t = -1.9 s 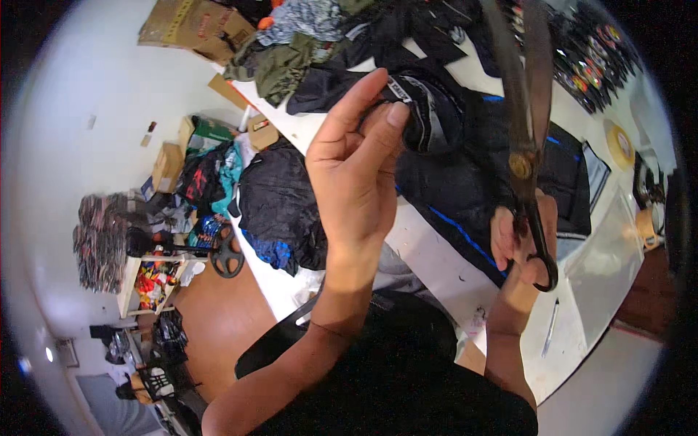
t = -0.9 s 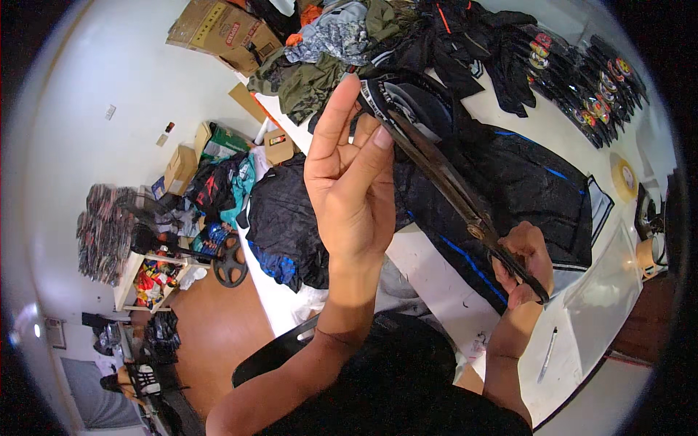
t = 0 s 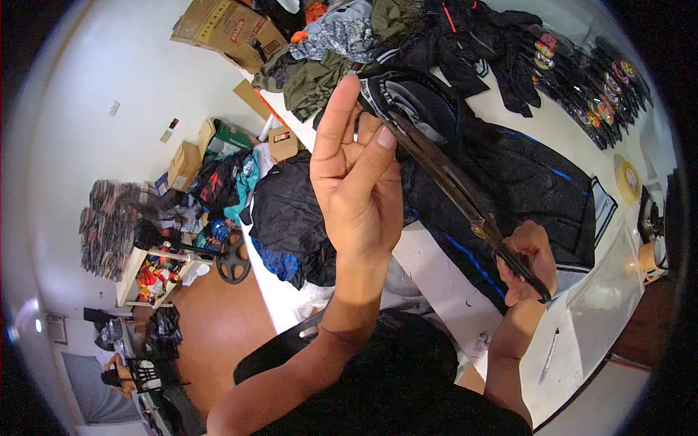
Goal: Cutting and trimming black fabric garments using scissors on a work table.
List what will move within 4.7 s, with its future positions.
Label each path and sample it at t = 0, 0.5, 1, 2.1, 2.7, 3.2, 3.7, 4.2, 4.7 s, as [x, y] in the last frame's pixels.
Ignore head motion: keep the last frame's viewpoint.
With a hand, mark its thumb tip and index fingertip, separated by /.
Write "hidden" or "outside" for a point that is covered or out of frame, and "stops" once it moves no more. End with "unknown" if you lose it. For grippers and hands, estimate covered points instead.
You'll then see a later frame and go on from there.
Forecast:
large black-handled tailor scissors: [478, 223] [478, 224] [509, 206] [595, 161] [596, 172] [555, 195] [520, 172] [534, 152] [537, 149]
left hand: [392, 137]/[346, 76] [389, 138]/[345, 79] [393, 141]/[347, 81] [414, 225]/[416, 219] [421, 204]/[485, 231] [448, 178]/[482, 207] [453, 199]/[471, 195] [472, 234]/[477, 206] [473, 254]/[480, 225]
right hand: [507, 312]/[515, 241] [508, 314]/[513, 246] [517, 296]/[526, 242] [537, 202]/[554, 222] [515, 220]/[544, 234] [499, 261]/[537, 253] [495, 255]/[511, 232] [501, 236]/[528, 231] [494, 231]/[521, 234]

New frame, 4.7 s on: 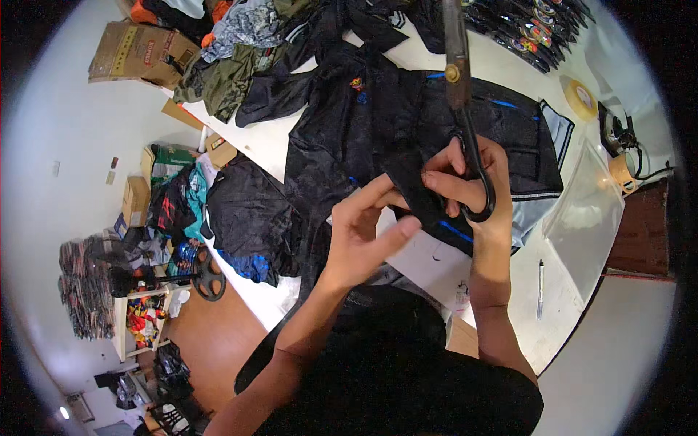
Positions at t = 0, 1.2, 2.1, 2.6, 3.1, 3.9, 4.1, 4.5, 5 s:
large black-handled tailor scissors: [457, 76] [546, 90] [520, 84] [521, 94] [527, 94] [508, 89] [504, 89] [368, 170] [361, 195]
black hooded shirt with red and blue logo: [365, 118] [374, 125] [378, 121] [372, 126] [366, 130] [365, 128] [362, 125] [304, 132] [284, 131]
left hand: [412, 209]/[411, 176] [387, 182]/[388, 177] [393, 183]/[382, 157] [408, 191]/[396, 163] [411, 199]/[412, 178] [420, 197]/[423, 176] [358, 161]/[359, 150] [234, 140]/[233, 130] [191, 167]/[193, 150]
right hand: [429, 178]/[464, 174] [457, 167]/[497, 181] [447, 180]/[488, 188] [428, 186]/[473, 190] [434, 184]/[478, 194] [431, 177]/[473, 189] [444, 191]/[473, 199] [422, 289]/[422, 237] [428, 287]/[413, 209]

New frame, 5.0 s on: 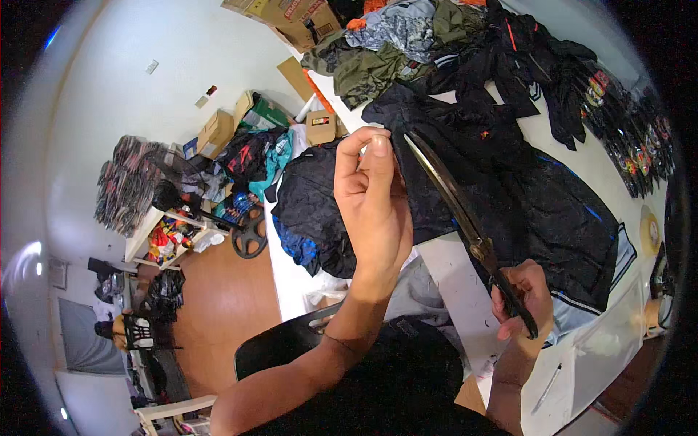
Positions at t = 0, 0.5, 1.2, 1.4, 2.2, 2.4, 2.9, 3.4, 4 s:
large black-handled tailor scissors: [479, 245] [483, 242] [489, 245] [484, 244] [583, 207] [575, 203] [566, 200] [526, 210] [472, 261]
black hooded shirt with red and blue logo: [474, 169] [477, 165] [483, 169] [486, 168] [496, 201] [496, 201] [495, 200] [494, 192] [468, 173]
left hand: [376, 147]/[383, 132] [382, 150]/[385, 139] [378, 159]/[388, 142] [387, 165]/[392, 148] [469, 304]/[458, 303] [463, 276]/[455, 288] [441, 231]/[434, 245] [458, 222]/[452, 190] [408, 172]/[369, 107]
right hand: [499, 344]/[508, 276] [505, 347]/[511, 273] [508, 352]/[516, 273] [503, 347]/[510, 277] [577, 287]/[556, 278] [559, 275]/[550, 277] [540, 282]/[544, 283] [517, 307]/[518, 292] [500, 358]/[489, 285]

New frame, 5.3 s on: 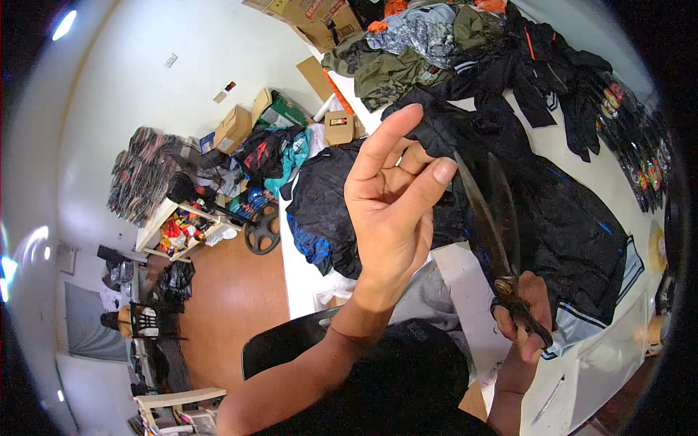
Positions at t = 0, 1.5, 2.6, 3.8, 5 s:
large black-handled tailor scissors: [505, 279] [519, 276] [503, 289] stops
black hooded shirt with red and blue logo: [502, 174] [502, 181] [509, 190] [518, 191] [519, 190]
left hand: [453, 171]/[404, 102] [448, 173]/[381, 103] [458, 183]/[397, 115] [458, 189]/[423, 130] [469, 192]/[431, 130]
right hand: [531, 367]/[507, 294] [527, 371]/[515, 301] [525, 361]/[514, 300] [553, 362]/[522, 339] [545, 359]/[519, 337]

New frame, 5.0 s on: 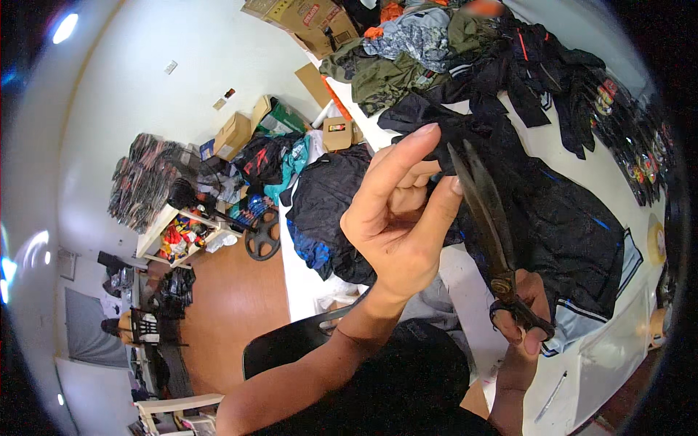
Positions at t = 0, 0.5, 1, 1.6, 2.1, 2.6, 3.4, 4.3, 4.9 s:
large black-handled tailor scissors: [502, 278] [525, 267] [606, 224] [630, 237] [621, 214] [609, 255] [606, 334] [598, 219] [518, 121]
black hooded shirt with red and blue logo: [502, 177] [497, 176] [514, 197] [515, 203] [514, 194] [497, 204] [509, 169] [492, 210] [491, 206]
left hand: [458, 185]/[418, 127] [455, 176]/[402, 115] [487, 263]/[501, 205] [499, 280]/[523, 235] [502, 254]/[506, 231] [500, 299]/[507, 286] [615, 138]/[619, 122] [465, 164]/[454, 167] [461, 137]/[464, 124]
right hand: [544, 350]/[517, 331] [549, 349]/[523, 315] [522, 277]/[546, 289] [546, 276]/[569, 293] [563, 259]/[573, 280] [565, 291]/[568, 311] [571, 353]/[562, 364] [575, 234]/[576, 231] [514, 150]/[520, 148]

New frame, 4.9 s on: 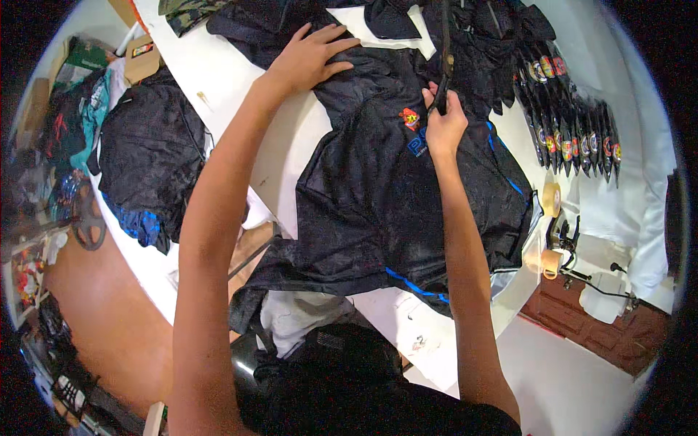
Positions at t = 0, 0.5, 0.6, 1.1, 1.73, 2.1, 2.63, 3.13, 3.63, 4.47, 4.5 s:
large black-handled tailor scissors: [447, 60] [456, 68] [456, 67] [464, 70] [462, 70] stops
black hooded shirt with red and blue logo: [393, 174] [380, 173] [382, 172] [388, 160] [383, 167] [377, 172] [393, 175] [381, 174] [380, 170] stops
left hand: [346, 62]/[355, 42] [363, 76]/[369, 57] [368, 104]/[369, 75] [342, 109]/[314, 53] [339, 124]/[327, 105] [338, 142]/[326, 131] [384, 94]/[393, 81] [367, 109]/[368, 52] [370, 99]/[369, 52] [393, 54]/[388, 51] [393, 56]/[388, 53]

